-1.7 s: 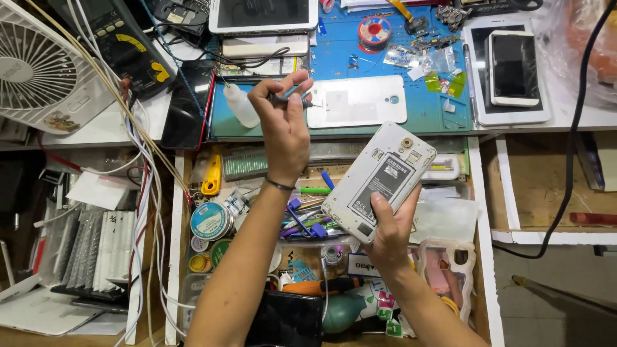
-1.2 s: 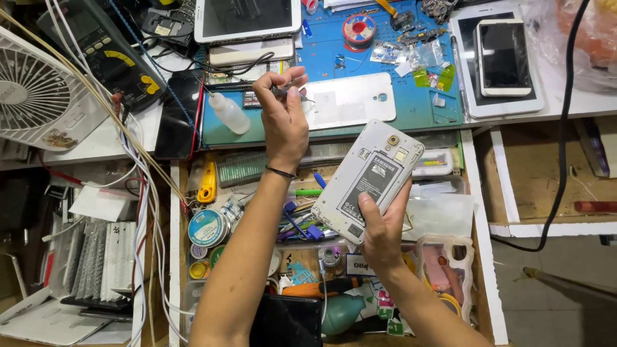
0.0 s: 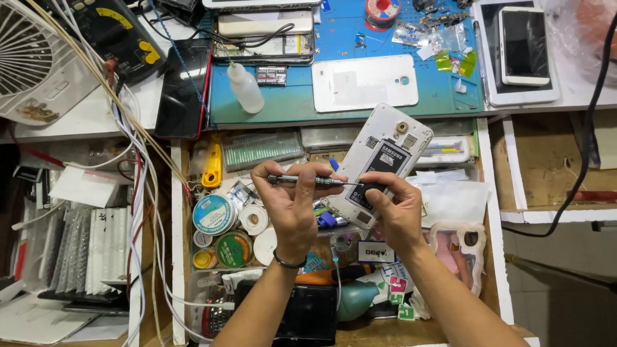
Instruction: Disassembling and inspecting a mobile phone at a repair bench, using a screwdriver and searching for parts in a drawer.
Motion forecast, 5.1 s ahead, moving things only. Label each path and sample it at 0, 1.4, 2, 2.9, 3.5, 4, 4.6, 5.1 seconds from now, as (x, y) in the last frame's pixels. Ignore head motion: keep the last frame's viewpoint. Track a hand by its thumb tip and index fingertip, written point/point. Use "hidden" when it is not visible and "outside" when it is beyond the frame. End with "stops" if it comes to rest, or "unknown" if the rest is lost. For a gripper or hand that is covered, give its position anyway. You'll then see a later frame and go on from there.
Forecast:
white Samsung phone with exposed battery: (379, 167) (377, 167) (374, 170) (382, 167) (377, 168) (418, 143) (424, 142) (426, 143)
small dark precision screwdriver: (310, 180) (335, 182) (330, 178) (334, 180) (336, 180) (307, 174) (331, 180) (303, 172)
left hand: (304, 169)/(282, 169) (339, 186)/(313, 167) (333, 182)/(312, 161) (340, 184)/(314, 177) (338, 182)/(316, 176) (318, 177)/(289, 163) (340, 186)/(331, 177) (310, 174)/(280, 164)
right hand: (366, 187)/(364, 174) (386, 173)/(371, 188) (376, 173)/(367, 189) (379, 173)/(368, 188) (386, 169)/(363, 181) (409, 164)/(420, 131) (412, 166)/(435, 128) (422, 166)/(446, 130)

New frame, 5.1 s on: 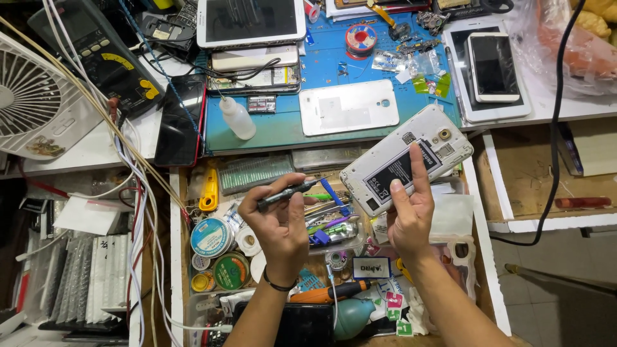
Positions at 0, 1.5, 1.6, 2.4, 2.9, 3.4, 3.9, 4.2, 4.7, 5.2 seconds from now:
white Samsung phone with exposed battery: (406, 160) (399, 163) (399, 163) (381, 174) (382, 176) (374, 182) (378, 180) (373, 182) (380, 183) (385, 180)
small dark precision screwdriver: (289, 193) (312, 200) (312, 199) (301, 196) (302, 194) (291, 194) (296, 196) (294, 195) (297, 196) (300, 196)
left hand: (296, 194)/(267, 186) (323, 204)/(316, 190) (323, 204)/(316, 189) (321, 199)/(313, 180) (328, 202)/(308, 180) (312, 191)/(295, 177) (312, 193)/(309, 179) (312, 193)/(298, 181) (319, 196)/(312, 183) (317, 193)/(307, 180)
right hand: (403, 182)/(423, 147) (392, 189)/(409, 152) (392, 189)/(409, 152) (376, 196)/(391, 159) (374, 198)/(393, 162) (370, 201)/(388, 165) (371, 200)/(391, 164) (367, 204)/(387, 167) (372, 202)/(395, 166) (375, 200)/(401, 164)

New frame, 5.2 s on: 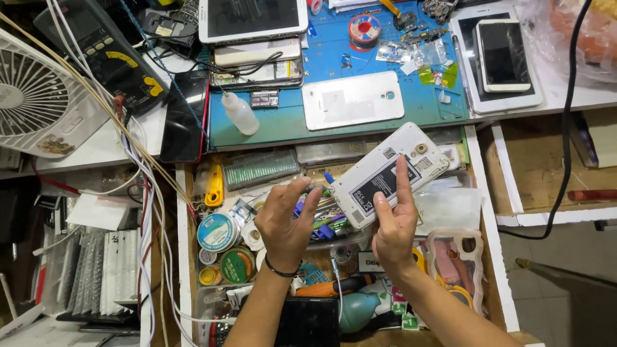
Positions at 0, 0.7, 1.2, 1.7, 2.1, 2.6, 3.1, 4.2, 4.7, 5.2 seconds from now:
white Samsung phone with exposed battery: (389, 174) (396, 172) (390, 175) (392, 174) (386, 173) (398, 169) stops
small dark precision screwdriver: (303, 192) (306, 197) (303, 193) (302, 193) (307, 190) (294, 121) (297, 107) (311, 143) (300, 104) (293, 101)
left hand: (320, 188)/(310, 175) (327, 195)/(325, 181) (319, 195)/(319, 187) (320, 188)/(312, 183) (324, 189)/(315, 175) (305, 115)/(289, 104) (306, 102)/(297, 97) (317, 146)/(318, 105) (306, 113)/(311, 90) (294, 92)/(289, 87)
right hand: (379, 195)/(406, 158) (381, 193)/(410, 156) (377, 197)/(405, 159) (381, 195)/(409, 158) (379, 192)/(401, 157) (398, 184)/(417, 152) stops

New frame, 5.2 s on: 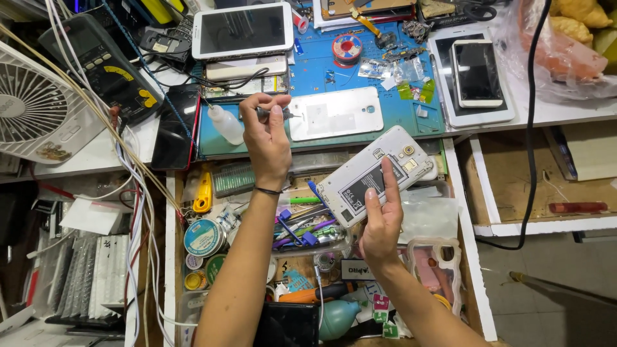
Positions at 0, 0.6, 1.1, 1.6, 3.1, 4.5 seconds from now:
white Samsung phone with exposed battery: (375, 176) (378, 175) (360, 184) (356, 185) (350, 191) (374, 169)
small dark precision screwdriver: (275, 114) (273, 151) (297, 202) (283, 206) (299, 213) (270, 197)
left hand: (275, 105)/(271, 101) (264, 143)/(251, 145) (283, 196)/(272, 202) (276, 199)/(265, 205) (294, 208)/(280, 211) (270, 196)/(244, 192)
right hand: (375, 191)/(391, 160) (372, 190)/(377, 164) (348, 200)/(341, 196) (358, 190)/(343, 202) (353, 201)/(341, 216) (365, 195)/(385, 155)

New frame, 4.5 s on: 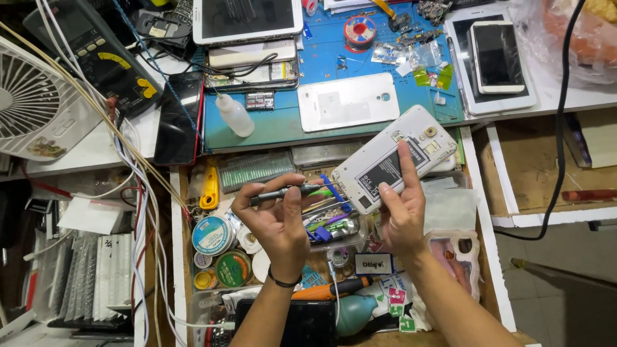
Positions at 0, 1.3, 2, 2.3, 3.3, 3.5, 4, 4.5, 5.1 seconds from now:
small dark precision screwdriver: (288, 192) (323, 203) (320, 204) (319, 204) (314, 193) (313, 196) (315, 188) (310, 190) (306, 186)
left hand: (288, 191)/(260, 187) (333, 203)/(319, 206) (332, 201)/(322, 204) (332, 201)/(321, 203) (332, 197)/(311, 170) (331, 197)/(324, 174) (339, 195)/(320, 169) (327, 192)/(314, 172) (332, 190)/(310, 169)
right hand: (385, 187)/(405, 145) (395, 182)/(424, 144) (393, 185)/(420, 146) (391, 185)/(417, 146) (386, 187)/(412, 148) (376, 191)/(402, 150) (379, 190)/(404, 151) (379, 190)/(408, 152) (373, 192)/(400, 153)

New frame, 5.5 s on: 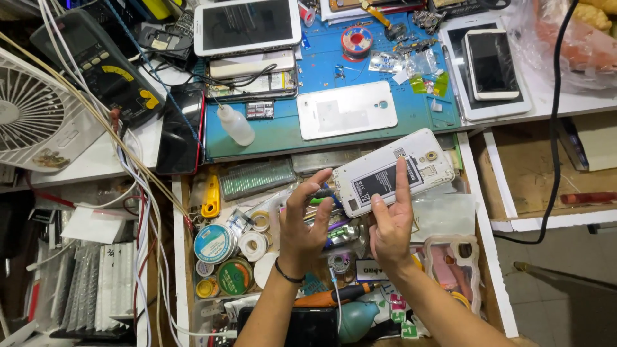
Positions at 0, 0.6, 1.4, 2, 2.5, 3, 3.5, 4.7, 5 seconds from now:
white Samsung phone with exposed battery: (391, 173) (401, 172) (391, 177) (391, 177) (394, 178) (398, 177) (398, 178) (416, 166) (412, 168)
small dark precision screwdriver: (313, 195) (322, 194) (308, 199) (308, 199) (320, 213) (321, 219) (308, 209) (324, 209) (332, 212)
left hand: (334, 199)/(319, 183) (339, 206)/(321, 186) (328, 200)/(306, 185) (333, 201)/(308, 184) (345, 209)/(334, 195) (339, 212)/(346, 203) (330, 204)/(316, 195) (327, 216)/(318, 211) (337, 218)/(329, 214)
right hand: (375, 199)/(404, 162) (383, 198)/(414, 161) (377, 201)/(406, 165) (378, 200)/(405, 166) (379, 198)/(407, 165) (384, 198)/(412, 164) (385, 199)/(415, 167) (407, 186)/(436, 156) (401, 188)/(429, 156)

